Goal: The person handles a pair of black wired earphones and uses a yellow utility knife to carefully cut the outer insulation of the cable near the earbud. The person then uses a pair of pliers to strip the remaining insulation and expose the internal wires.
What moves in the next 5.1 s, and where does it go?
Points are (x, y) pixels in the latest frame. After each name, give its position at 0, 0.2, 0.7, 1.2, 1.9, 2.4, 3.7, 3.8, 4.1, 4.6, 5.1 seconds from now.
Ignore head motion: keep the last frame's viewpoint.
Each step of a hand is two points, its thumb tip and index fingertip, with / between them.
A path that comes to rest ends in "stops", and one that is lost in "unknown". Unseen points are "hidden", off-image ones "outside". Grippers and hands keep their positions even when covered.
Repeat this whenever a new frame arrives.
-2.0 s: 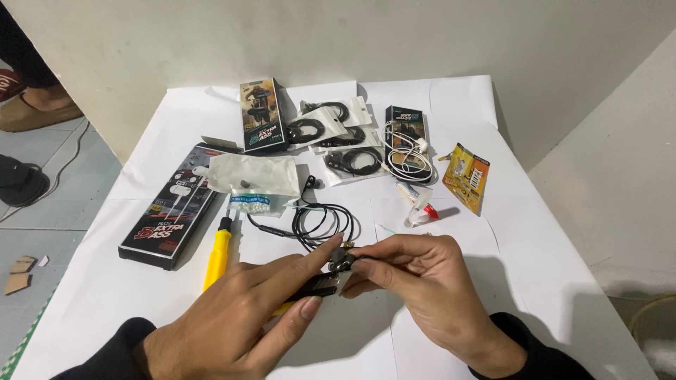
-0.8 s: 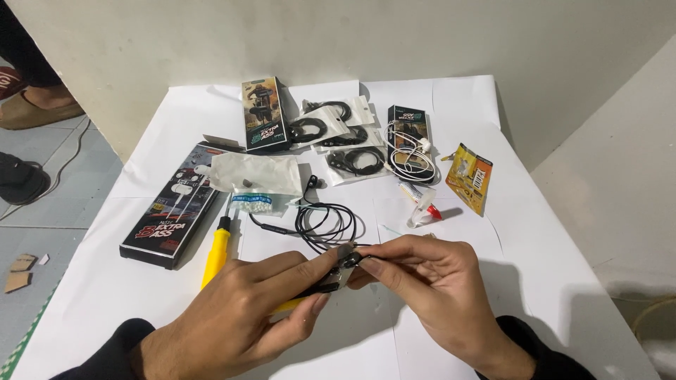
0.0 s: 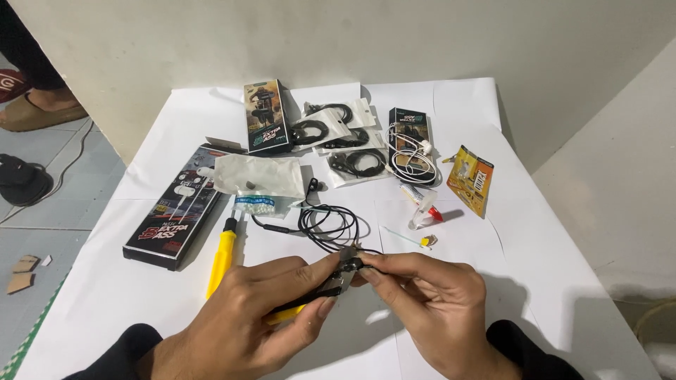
yellow and black utility knife: (311, 297) (309, 297) (305, 298) (303, 297) (302, 299) (303, 297) (298, 294) (297, 294) (297, 293) stops
right hand: (370, 279)/(367, 261) (366, 277)/(368, 260) (372, 275)/(366, 258) (373, 269)/(362, 255) (376, 268)/(364, 262) (378, 264)/(362, 261) (369, 270)/(359, 257) (369, 272)/(360, 260) (370, 274)/(361, 258) (366, 267)/(357, 253) (368, 262)/(356, 252)

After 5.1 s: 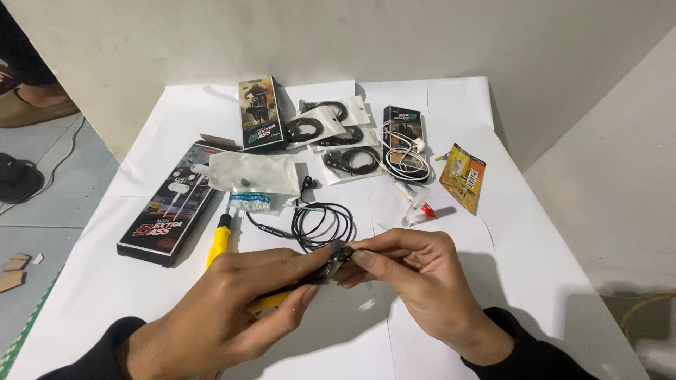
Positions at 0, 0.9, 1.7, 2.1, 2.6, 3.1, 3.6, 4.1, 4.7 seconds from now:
yellow and black utility knife: (294, 286) (296, 292) (292, 297) (285, 304) (288, 299) (289, 297) (285, 305) (284, 310) (283, 324)
left hand: (310, 293)/(337, 249) (319, 300)/(336, 247) (318, 309)/(338, 258) (316, 318)/(337, 271) (317, 310)/(334, 264) (317, 310)/(334, 260) (317, 318)/(335, 271) (314, 329)/(338, 282) (309, 348)/(342, 301)
right hand: (360, 258)/(349, 248) (361, 272)/(355, 253) (366, 274)/(355, 260) (364, 281)/(354, 266) (363, 279)/(358, 259) (362, 279)/(359, 260) (364, 282)/(361, 263) (361, 285)/(350, 270) (367, 293)/(355, 282)

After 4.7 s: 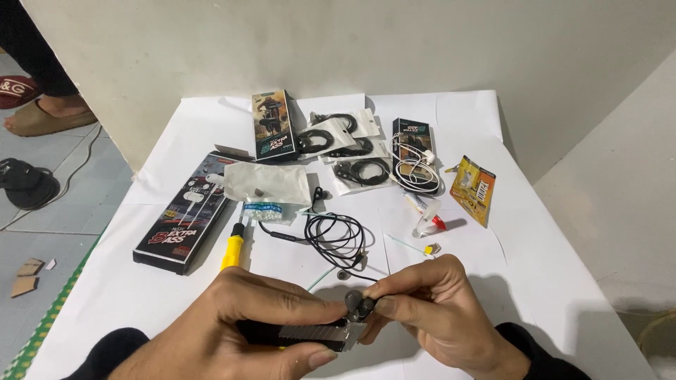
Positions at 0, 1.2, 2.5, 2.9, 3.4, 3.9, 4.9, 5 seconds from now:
yellow and black utility knife: (302, 332) (301, 312) (301, 324) (299, 326) (296, 331) (295, 330) (290, 334) (291, 334)
left hand: (328, 357)/(359, 312) (329, 328)/(350, 279) (330, 342)/(352, 290) (329, 347)/(358, 301) (323, 352)/(354, 310) (321, 352)/(346, 308) (320, 358)/(350, 310) (321, 357)/(353, 311)
right hand: (381, 305)/(368, 294) (373, 291)/(367, 273) (371, 310)/(372, 288) (373, 313)/(369, 289) (373, 308)/(367, 294) (375, 308)/(366, 293) (367, 312)/(361, 290) (371, 312)/(362, 290)

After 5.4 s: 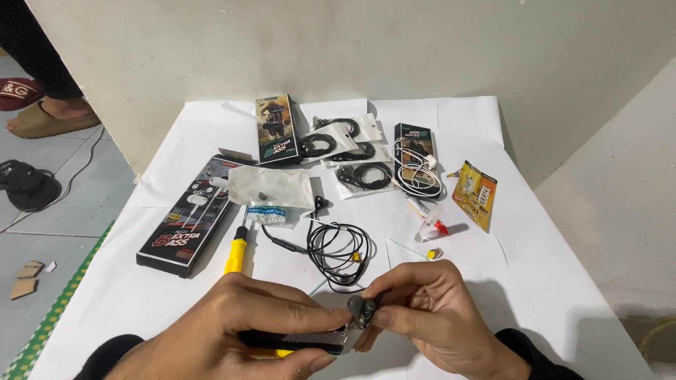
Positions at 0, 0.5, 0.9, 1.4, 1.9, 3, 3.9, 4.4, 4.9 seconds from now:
yellow and black utility knife: (298, 341) (300, 340) (299, 341) (295, 340) (295, 337) (300, 326) (302, 324) (301, 329) (299, 332)
left hand: (325, 363)/(358, 315) (323, 369)/(363, 312) (323, 368)/(363, 312) (317, 362)/(361, 306) (321, 355)/(356, 308) (325, 340)/(358, 298) (332, 338)/(356, 291) (331, 344)/(352, 296) (329, 348)/(352, 302)
right hand: (373, 317)/(365, 296) (380, 317)/(376, 301) (381, 320)/(379, 307) (374, 317)/(375, 305) (370, 317)/(369, 304) (371, 311)/(374, 300) (368, 309)/(370, 295) (364, 314)/(369, 293) (365, 322)/(367, 308)

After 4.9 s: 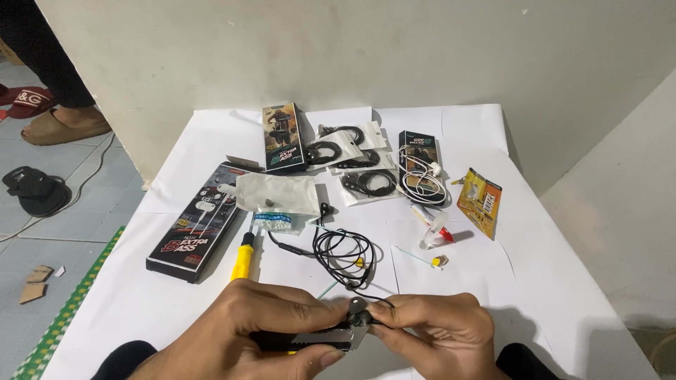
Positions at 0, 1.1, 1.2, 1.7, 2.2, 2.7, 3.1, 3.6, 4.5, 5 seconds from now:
yellow and black utility knife: (306, 339) (296, 348) (297, 347) (295, 349) (295, 348) (294, 341) (297, 337) (300, 338) (304, 335) (300, 339)
left hand: (336, 355)/(358, 310) (323, 372)/(363, 324) (323, 368)/(366, 328) (320, 375)/(363, 328) (321, 373)/(365, 322) (320, 354)/(362, 314) (324, 349)/(360, 310) (330, 352)/(356, 311) (334, 351)/(356, 305) (331, 356)/(357, 322)
right hand: (371, 330)/(373, 315) (371, 339)/(375, 328) (371, 339)/(375, 329) (372, 339)/(375, 332) (373, 337)/(382, 334) (373, 329)/(372, 320) (371, 323)/(373, 319) (370, 331)/(373, 316) (369, 319)/(373, 306) (365, 332)/(369, 321)

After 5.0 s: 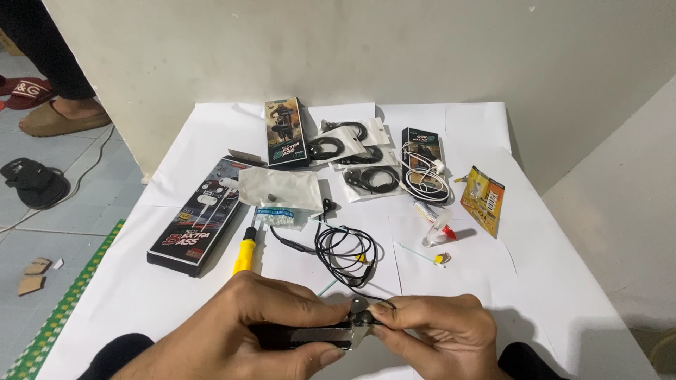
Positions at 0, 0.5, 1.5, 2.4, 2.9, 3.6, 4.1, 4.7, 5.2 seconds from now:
yellow and black utility knife: (306, 336) (302, 342) (300, 355) (304, 343) (304, 339) (306, 344) (306, 342) (307, 342) (302, 347)
left hand: (339, 353)/(363, 319) (330, 362)/(358, 318) (322, 379)/(361, 346) (330, 366)/(371, 322) (333, 357)/(362, 316) (336, 365)/(364, 323) (335, 363)/(360, 310) (339, 361)/(361, 326) (322, 368)/(345, 322)
right hand: (370, 329)/(374, 318) (375, 336)/(375, 315) (376, 343)/(388, 343) (377, 336)/(382, 331) (369, 334)/(375, 316) (365, 337)/(373, 323) (366, 325)/(374, 322) (365, 325)/(373, 327) (367, 338)/(376, 336)

